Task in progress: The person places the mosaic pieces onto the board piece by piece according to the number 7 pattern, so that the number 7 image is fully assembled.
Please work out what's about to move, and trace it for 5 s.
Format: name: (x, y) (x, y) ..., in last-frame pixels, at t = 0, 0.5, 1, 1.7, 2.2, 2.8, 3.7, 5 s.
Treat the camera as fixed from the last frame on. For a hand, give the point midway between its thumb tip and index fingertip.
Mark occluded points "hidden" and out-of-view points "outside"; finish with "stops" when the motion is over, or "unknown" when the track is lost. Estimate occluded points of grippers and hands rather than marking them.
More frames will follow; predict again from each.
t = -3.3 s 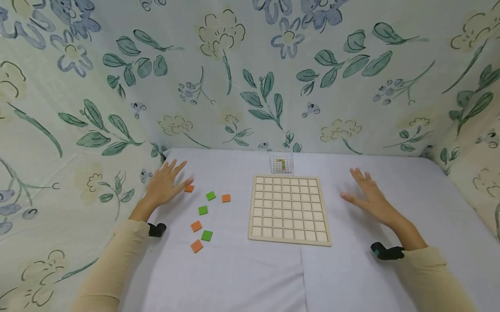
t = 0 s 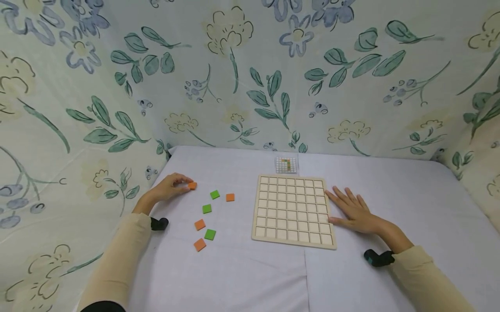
orange square mosaic tile: (192, 185) (203, 178) (224, 175) (257, 175) (277, 179) (283, 183) (283, 188) (282, 189)
left hand: (193, 186) (205, 179) (226, 177) (260, 176) (280, 180) (287, 184) (287, 188) (233, 178)

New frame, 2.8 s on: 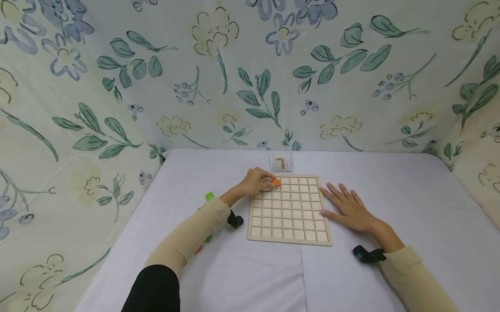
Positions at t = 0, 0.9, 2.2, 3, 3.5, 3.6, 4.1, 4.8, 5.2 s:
green square mosaic tile: (209, 196) (209, 196) (209, 196) (209, 196) (208, 196) (208, 196) (208, 194) (220, 187) (235, 183)
left hand: (280, 183) (280, 186) (226, 179) (213, 195) (211, 198) (211, 197) (210, 195) (223, 189) (238, 185)

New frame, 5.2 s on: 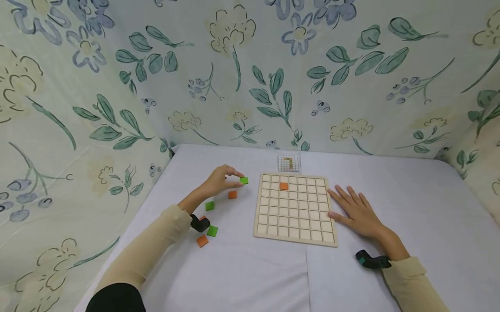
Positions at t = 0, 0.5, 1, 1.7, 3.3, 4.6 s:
green square mosaic tile: (245, 180) (267, 179) (283, 182) (294, 185) stops
left hand: (247, 182) (270, 181) (287, 183) (298, 186) (299, 187) (258, 180)

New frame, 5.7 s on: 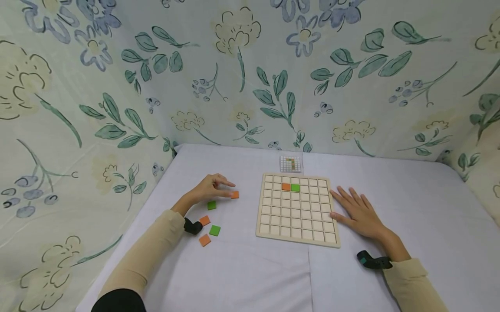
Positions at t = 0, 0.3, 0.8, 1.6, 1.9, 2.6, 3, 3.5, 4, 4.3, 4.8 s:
orange square mosaic tile: (234, 195) (234, 195) (235, 195) (237, 191) (242, 185) (254, 179) (266, 177) (280, 178) (294, 180) (298, 181) (303, 185)
left hand: (237, 192) (236, 195) (237, 196) (239, 192) (245, 187) (256, 180) (268, 178) (283, 179) (298, 181) (302, 182) (307, 186)

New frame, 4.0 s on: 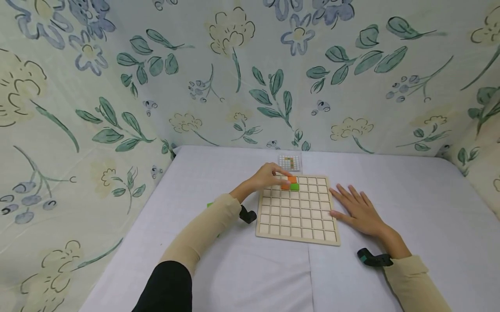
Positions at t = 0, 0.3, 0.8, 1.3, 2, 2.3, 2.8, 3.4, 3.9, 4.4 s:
orange square mosaic tile: (292, 179) (297, 180) (301, 184) stops
left hand: (296, 180) (301, 181) (306, 184) (308, 186) (308, 188) (309, 188) (308, 181) (290, 175) (261, 178) (233, 188)

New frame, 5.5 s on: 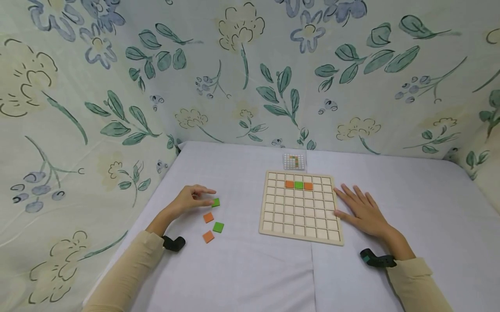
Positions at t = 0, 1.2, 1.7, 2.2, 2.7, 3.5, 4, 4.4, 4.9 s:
green square mosaic tile: (216, 202) (216, 202) (216, 202) (215, 203) (215, 199) (229, 188) (251, 184) (269, 179) (285, 178)
left hand: (216, 199) (218, 205) (218, 205) (217, 205) (217, 201) (231, 191) (253, 186) (272, 180) (289, 179)

